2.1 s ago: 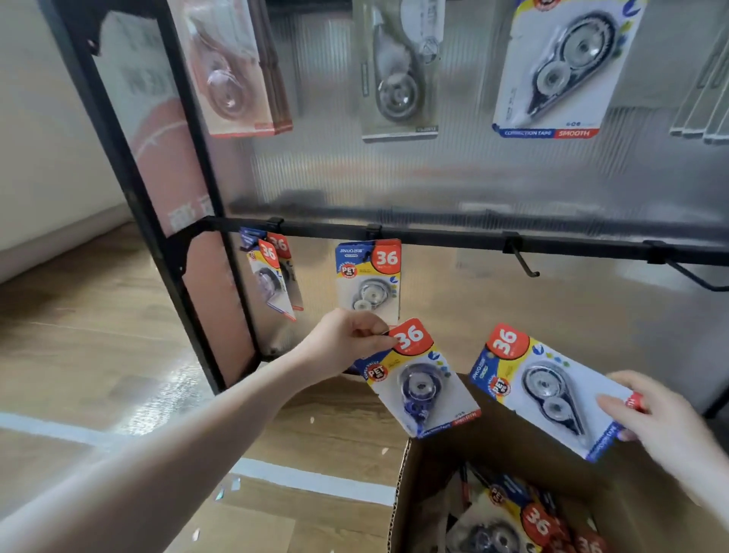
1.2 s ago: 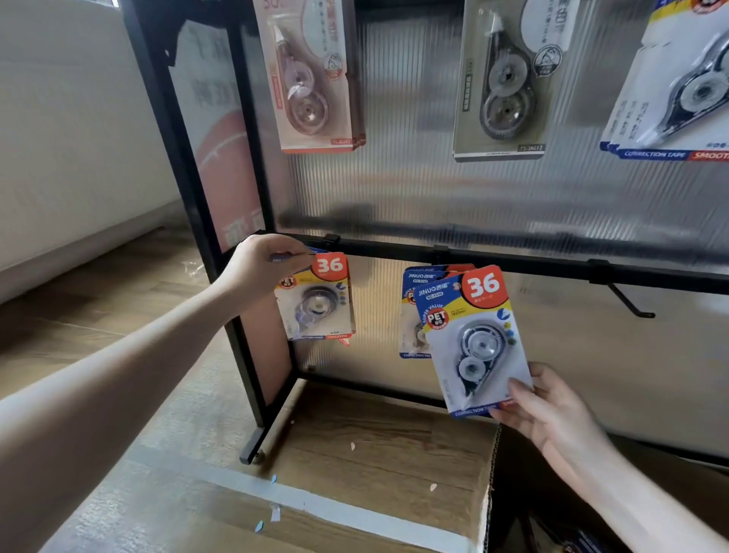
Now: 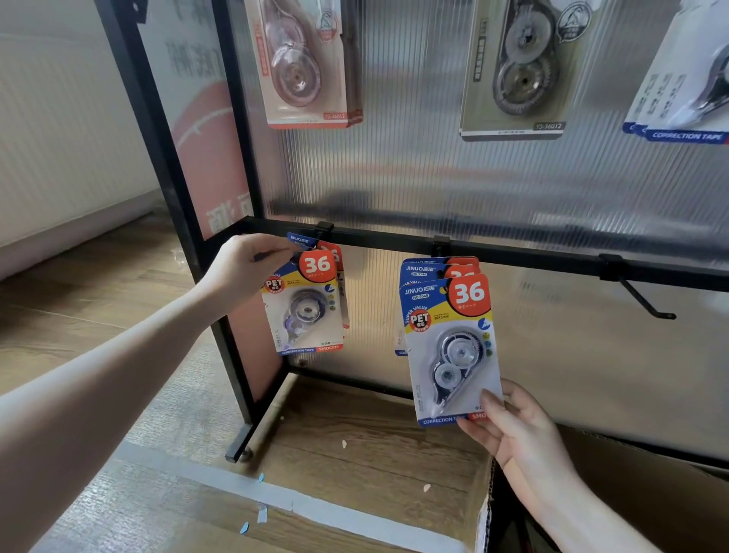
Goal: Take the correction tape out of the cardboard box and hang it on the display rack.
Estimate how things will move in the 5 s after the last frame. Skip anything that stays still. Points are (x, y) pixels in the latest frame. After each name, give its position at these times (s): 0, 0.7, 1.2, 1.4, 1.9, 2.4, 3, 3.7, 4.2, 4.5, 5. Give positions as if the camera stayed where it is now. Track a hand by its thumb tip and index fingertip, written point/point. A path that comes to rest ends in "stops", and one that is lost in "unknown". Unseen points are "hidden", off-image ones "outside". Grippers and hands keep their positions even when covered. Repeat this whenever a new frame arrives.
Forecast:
black correction tape pack: (452, 351) (448, 345) (442, 317) (435, 314) stops
left hand: (284, 249)/(295, 244) (286, 251)/(298, 244) (290, 247)/(302, 240) (290, 246)/(302, 239) (280, 248)/(291, 238) (285, 295)/(276, 259) (443, 385)/(433, 344) (567, 502)/(566, 441) outside outside (562, 547)/(548, 536)
right hand: (489, 410)/(470, 383) (473, 394)/(467, 395) (461, 357)/(457, 362) (446, 346)/(440, 352) (460, 364)/(461, 357) (533, 399)/(529, 380) (677, 489)/(669, 461) outside outside outside outside

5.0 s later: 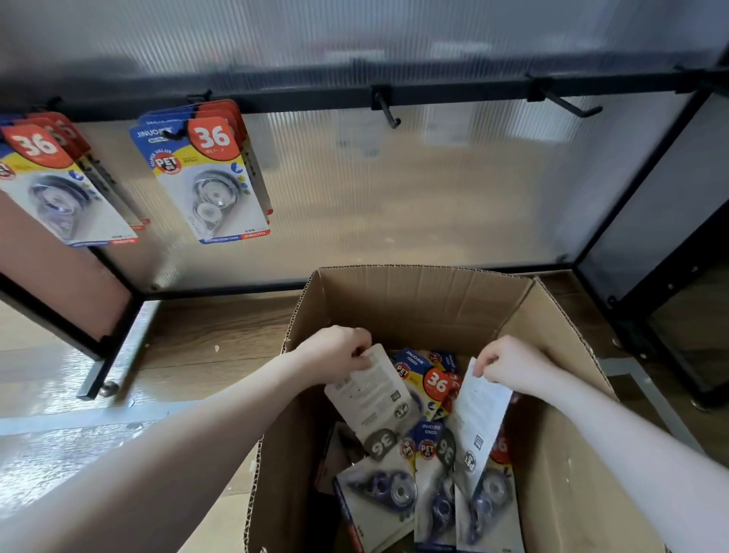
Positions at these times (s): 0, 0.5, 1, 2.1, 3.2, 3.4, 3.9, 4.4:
blue correction tape pack: (374, 401) (370, 400) (352, 417) (363, 402) (57, 253) outside outside outside
black correction tape pack: (478, 424) (478, 396) (475, 408) (483, 405) (308, 223) (239, 219) (103, 218) (102, 220)
left hand: (373, 359)/(364, 356) (360, 352)/(368, 349) (369, 441)/(373, 412) (386, 364)/(384, 351) (166, 206)/(166, 208) (117, 213)/(113, 210) outside outside
right hand: (490, 367)/(471, 375) (490, 360)/(474, 356) (504, 415)/(488, 423) (471, 371)/(474, 364) (353, 189)/(359, 198) (298, 191)/(302, 199) (201, 196)/(201, 203) (194, 202)/(196, 205)

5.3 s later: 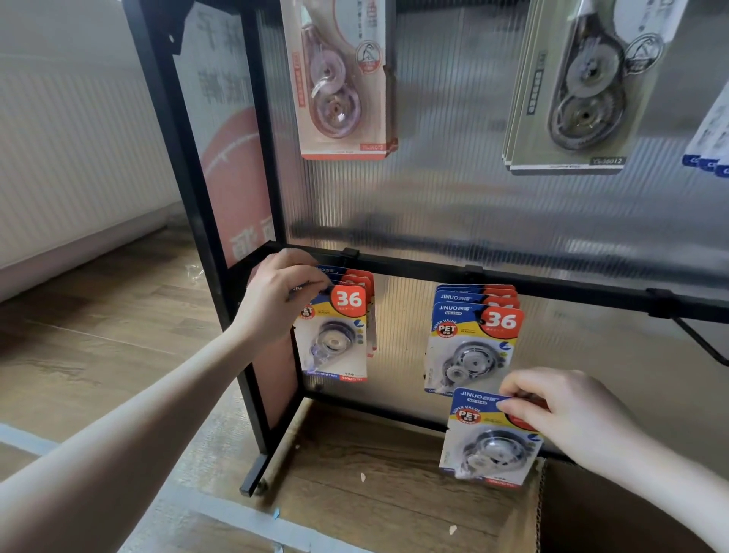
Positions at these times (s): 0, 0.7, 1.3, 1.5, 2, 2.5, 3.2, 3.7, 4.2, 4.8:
black correction tape pack: (492, 440) (534, 428) (705, 428) outside outside (703, 414) (662, 371) (667, 358) stops
left hand: (317, 283)/(322, 284) (313, 283)/(328, 274) (396, 306)/(390, 286) (475, 326)/(450, 301) (580, 359)/(561, 327) (608, 382)/(580, 349) (604, 431)/(574, 396) (644, 543)/(629, 483) outside outside
right hand: (496, 402)/(502, 411) (553, 398)/(558, 406) outside outside outside outside/(723, 355) outside outside outside outside

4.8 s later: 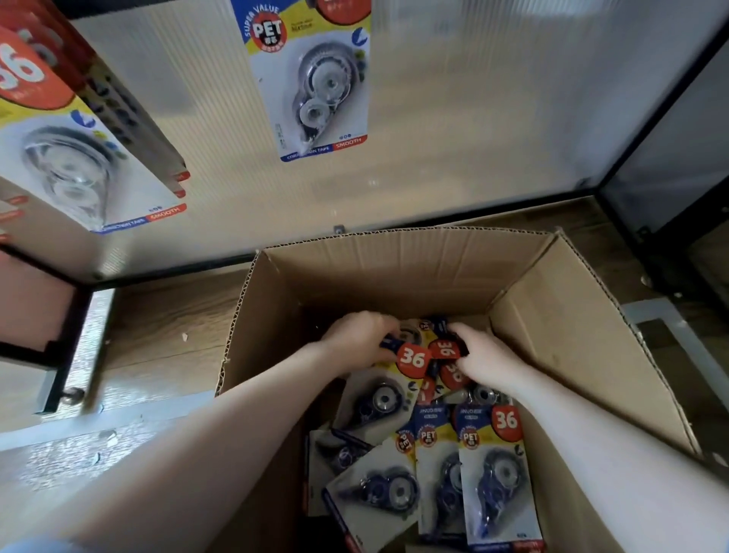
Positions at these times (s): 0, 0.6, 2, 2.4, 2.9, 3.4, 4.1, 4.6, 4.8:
blue correction tape pack: (382, 393) (352, 392) (197, 338) outside outside outside (648, 74) outside outside
blue correction tape pack: (444, 348) (401, 321) (420, 220) (238, 181) (68, 239) (134, 207) outside outside (711, 36)
left hand: (398, 353)/(397, 333) (353, 348)/(339, 346) (190, 232)/(191, 242) outside outside outside outside outside outside
right hand: (459, 357)/(445, 320) (435, 303)/(432, 315) (425, 129)/(433, 128) (221, 76)/(221, 68) (69, 152)/(29, 148) (133, 108)/(104, 106) outside outside outside

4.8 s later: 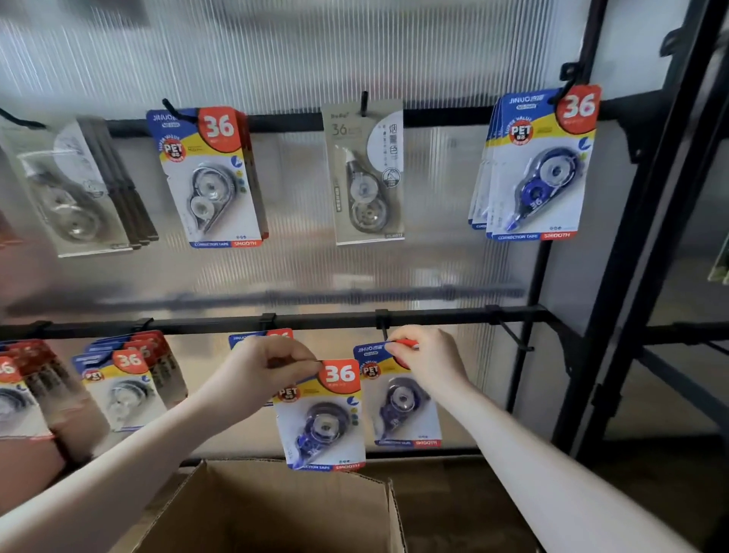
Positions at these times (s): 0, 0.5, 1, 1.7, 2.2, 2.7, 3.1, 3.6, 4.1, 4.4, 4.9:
blue correction tape pack: (321, 417) (338, 415) (344, 403) (384, 384) (400, 392) (391, 375) stops
blue correction tape pack: (399, 397) (404, 399) (397, 384) (401, 337) (401, 337) (401, 337) hidden hidden hidden hidden hidden
left hand: (318, 365)/(323, 369) (333, 361)/(334, 367) (337, 352)/(337, 358) (382, 339)/(383, 341) (391, 347)/(395, 345) (385, 340)/(392, 337) (379, 336)/(382, 323) (276, 456)/(277, 419) outside/(233, 504) outside/(245, 551) outside/(291, 546)
right hand: (389, 340)/(386, 338) (392, 343)/(386, 340) (396, 341)/(383, 336) (442, 347)/(436, 328) (454, 364)/(446, 348) (453, 383)/(446, 369) (439, 392)/(433, 378) (388, 434)/(385, 414) (346, 534)/(332, 522) outside/(343, 544) outside

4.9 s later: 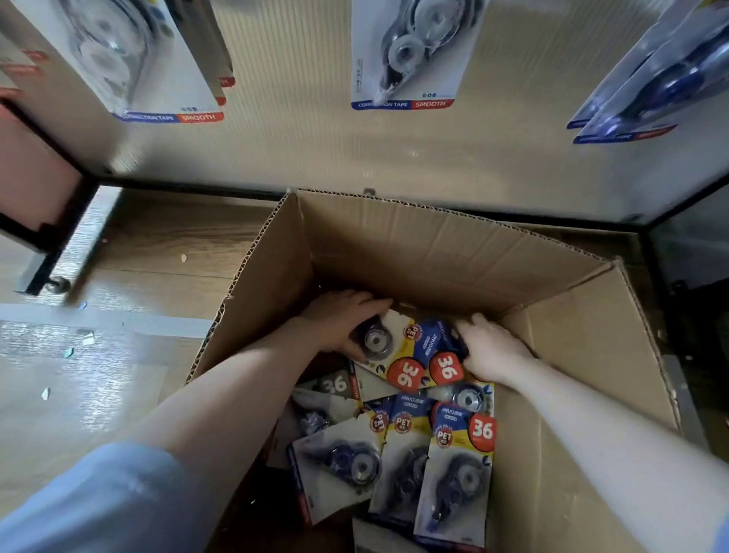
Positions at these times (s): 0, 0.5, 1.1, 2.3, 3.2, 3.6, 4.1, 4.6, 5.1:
blue correction tape pack: (385, 345) (370, 337) (448, 336) (674, 280) outside outside outside outside outside
blue correction tape pack: (431, 363) (414, 363) (379, 356) (402, 332) outside outside outside outside outside
left hand: (369, 358)/(390, 296) (339, 348)/(348, 313) (386, 330)/(437, 315) (431, 267)/(408, 257) outside outside outside outside outside
right hand: (463, 349)/(457, 331) (443, 347)/(454, 339) (483, 320)/(483, 326) (684, 173)/(669, 192) outside outside outside outside outside

